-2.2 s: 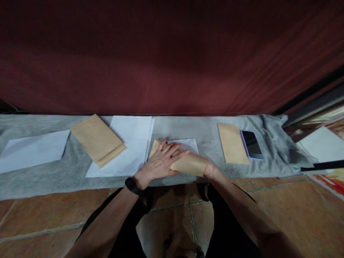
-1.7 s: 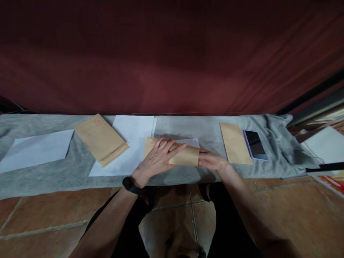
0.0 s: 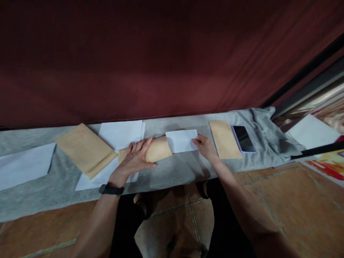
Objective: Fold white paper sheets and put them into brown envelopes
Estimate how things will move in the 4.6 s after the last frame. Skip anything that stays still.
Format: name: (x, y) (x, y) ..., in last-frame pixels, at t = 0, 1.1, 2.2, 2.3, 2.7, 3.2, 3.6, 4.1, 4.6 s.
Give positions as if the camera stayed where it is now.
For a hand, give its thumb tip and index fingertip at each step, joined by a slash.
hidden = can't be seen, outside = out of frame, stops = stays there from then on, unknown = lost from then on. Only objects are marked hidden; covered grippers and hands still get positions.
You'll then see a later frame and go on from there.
brown paper envelope: (147, 152) (161, 151) (160, 149) (160, 149) (171, 128) (171, 136) (175, 143) stops
left hand: (154, 163)/(151, 138) (168, 165)/(166, 137) (166, 161)/(166, 137) (167, 161)/(166, 137) (163, 142)/(149, 132) (173, 153)/(170, 145) (171, 157)/(166, 142) (171, 161)/(173, 149) (173, 146)/(175, 141)

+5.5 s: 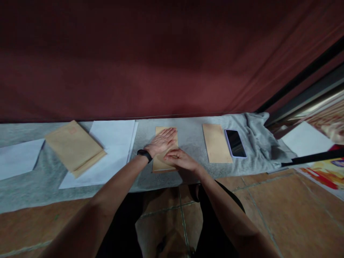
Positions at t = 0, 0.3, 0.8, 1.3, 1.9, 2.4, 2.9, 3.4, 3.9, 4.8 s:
left hand: (174, 141)/(176, 133) (173, 151)/(177, 139) (176, 164)/(177, 153) (177, 187)/(181, 169) (176, 192)/(182, 172) (177, 194)/(181, 173) (176, 195)/(181, 174) (171, 192)/(179, 173) (163, 178)/(172, 172) (163, 168)/(166, 169)
right hand: (165, 159)/(164, 163) (167, 159)/(166, 164) (173, 144)/(169, 143) (168, 146)/(169, 136) (168, 152)/(168, 140) (167, 161)/(164, 151) (166, 158)/(163, 150) (167, 147)/(167, 137) (164, 160)/(161, 149) (170, 168)/(163, 161)

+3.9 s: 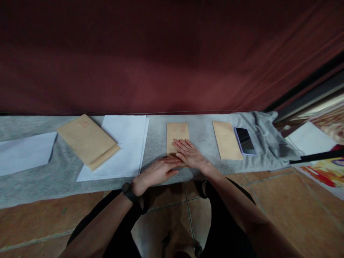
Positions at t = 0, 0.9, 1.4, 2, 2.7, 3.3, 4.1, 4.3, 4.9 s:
brown paper envelope: (178, 143) (179, 143) (179, 143) (179, 143) (190, 131) (176, 139) (174, 142) stops
left hand: (178, 172)/(187, 166) (176, 163)/(179, 164) (171, 161)/(174, 152) (172, 161)/(166, 145) (185, 156)/(184, 152) (176, 156)/(170, 152) (167, 156)/(166, 151) (182, 161)/(181, 148) (179, 148)/(179, 139)
right hand: (177, 155)/(173, 145) (183, 163)/(176, 156) (175, 175)/(173, 160) (177, 170)/(181, 153) (191, 147)/(184, 141) (192, 148)/(188, 141) (180, 160)/(177, 148) (182, 161)/(178, 149) (180, 159)/(180, 147)

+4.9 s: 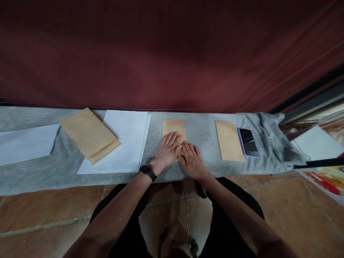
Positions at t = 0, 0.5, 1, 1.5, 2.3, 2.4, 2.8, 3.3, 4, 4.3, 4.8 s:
left hand: (179, 147)/(180, 137) (181, 138)/(182, 129) (183, 132)/(184, 124) (184, 138)/(185, 130) (195, 164)/(193, 150) (196, 169)/(194, 153) (199, 180)/(197, 162) (197, 187)/(196, 167) (195, 188)/(199, 169) (194, 187)/(198, 169) (190, 186)/(195, 169)
right hand: (180, 157)/(181, 146) (180, 157)/(181, 145) (180, 157)/(182, 145) (185, 155)/(182, 146) (186, 143)/(182, 138) (182, 145)/(178, 139) (176, 146)/(173, 138) (174, 139)/(176, 129) (169, 147)/(166, 138) (171, 132)/(169, 125) (170, 140)/(169, 130)

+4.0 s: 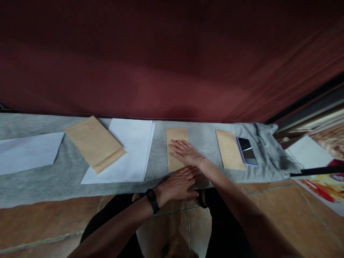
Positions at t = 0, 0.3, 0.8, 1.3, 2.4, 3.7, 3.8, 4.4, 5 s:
left hand: (199, 197)/(203, 177) (198, 196)/(202, 178) (195, 195)/(199, 177) (193, 197)/(197, 178) (194, 178)/(191, 178) (191, 161)/(191, 148) (192, 163)/(191, 150) (194, 176)/(195, 162) (195, 191)/(197, 171)
right hand: (173, 156)/(169, 147) (174, 141)/(172, 133) (174, 148)/(172, 139) (177, 162)/(172, 151) (191, 166)/(182, 171) (196, 143)/(193, 150) (196, 143)/(192, 149) (189, 146)/(183, 145) (183, 148)/(182, 139)

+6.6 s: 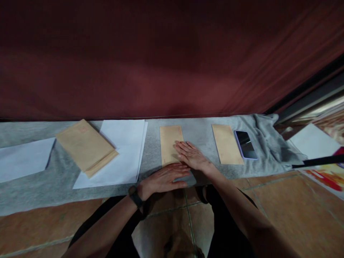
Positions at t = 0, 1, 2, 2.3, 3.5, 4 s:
left hand: (188, 186)/(193, 176) (183, 163)/(187, 167) (182, 148)/(182, 137) (184, 151)/(183, 140) (188, 169)/(190, 155) (188, 181)/(191, 164)
right hand: (178, 157)/(174, 147) (178, 157)/(175, 145) (181, 171)/(175, 168) (180, 170)/(175, 168) (192, 146)/(189, 149) (190, 147)/(187, 149)

